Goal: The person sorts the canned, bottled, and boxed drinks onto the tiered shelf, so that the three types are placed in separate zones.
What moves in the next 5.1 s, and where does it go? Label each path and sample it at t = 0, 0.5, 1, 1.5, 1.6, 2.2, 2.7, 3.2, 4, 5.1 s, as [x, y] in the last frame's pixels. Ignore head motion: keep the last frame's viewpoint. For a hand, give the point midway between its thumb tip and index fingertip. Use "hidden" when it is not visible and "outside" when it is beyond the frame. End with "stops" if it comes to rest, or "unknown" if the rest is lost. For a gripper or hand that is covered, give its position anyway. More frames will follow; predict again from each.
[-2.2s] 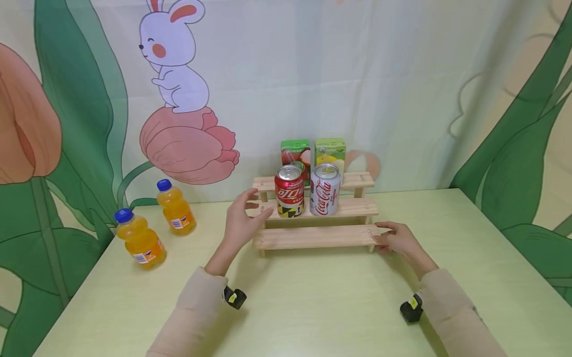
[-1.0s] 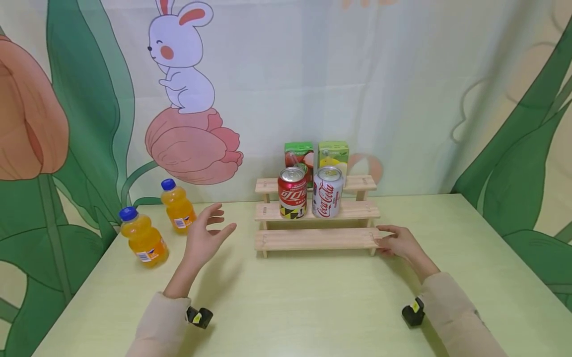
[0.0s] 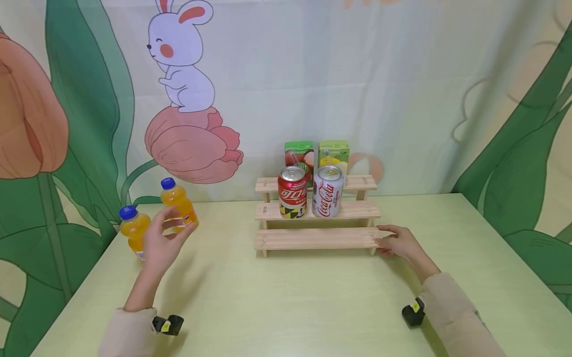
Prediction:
orange juice bottle with blue cap: [139, 235] [139, 235] [139, 235] [139, 235] [139, 235] [139, 235] [144, 237] [144, 236] [147, 239] [163, 238]
left hand: [195, 212] [174, 211] [156, 213] [139, 218] [135, 219] [139, 220] [147, 217] [151, 216] [156, 216] [176, 216]

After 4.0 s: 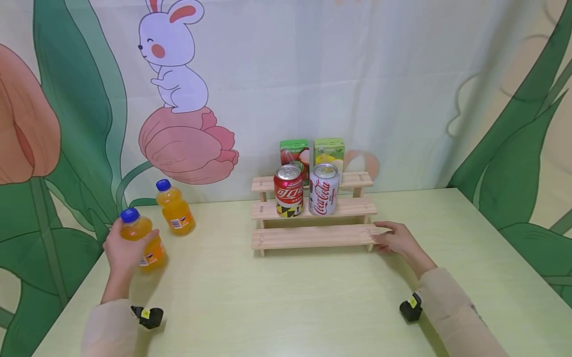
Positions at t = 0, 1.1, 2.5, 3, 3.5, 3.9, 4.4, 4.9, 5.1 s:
orange juice bottle with blue cap: [143, 241] [159, 240] [195, 235] [208, 234] [223, 232] [236, 230] [249, 226] [265, 224] [272, 225]
left hand: [153, 218] [172, 218] [209, 216] [221, 216] [234, 215] [246, 214] [260, 208] [275, 206] [282, 207]

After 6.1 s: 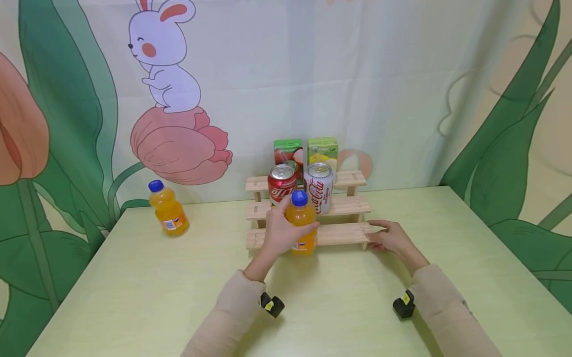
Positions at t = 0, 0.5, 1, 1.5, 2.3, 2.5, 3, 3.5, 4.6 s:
orange juice bottle with blue cap: [301, 223] [311, 221] [311, 221] [317, 218] [324, 214] stops
left hand: [310, 208] [318, 204] [312, 207] [316, 207] [323, 203] [322, 203] [317, 207] [308, 210] [281, 213]

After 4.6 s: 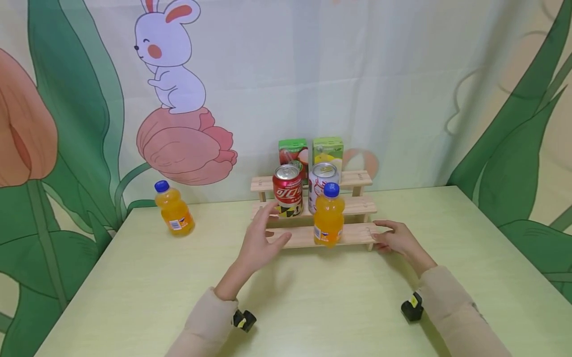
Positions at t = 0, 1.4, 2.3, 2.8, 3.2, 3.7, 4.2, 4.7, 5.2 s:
left hand: [286, 214] [240, 208] [214, 203] [205, 202] [199, 203] [186, 200] [177, 199] stops

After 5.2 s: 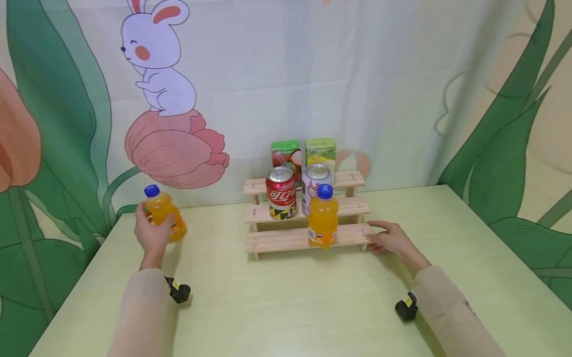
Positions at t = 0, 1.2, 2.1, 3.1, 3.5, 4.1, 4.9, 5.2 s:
orange juice bottle with blue cap: [164, 213] hidden [168, 213] [185, 218] [189, 220] [199, 218] [214, 217] [219, 219]

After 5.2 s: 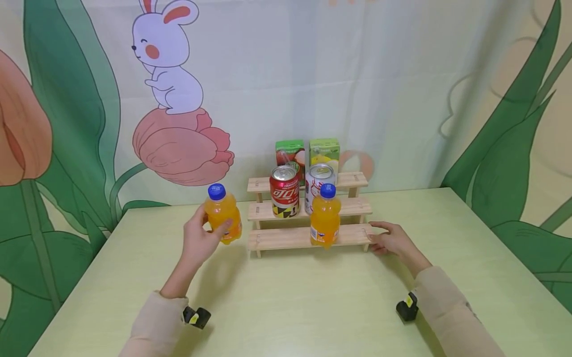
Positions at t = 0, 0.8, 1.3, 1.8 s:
orange juice bottle with blue cap: [223, 215] [241, 218] [259, 220] [273, 219]
left hand: [230, 210] [247, 212] [263, 214] [275, 211]

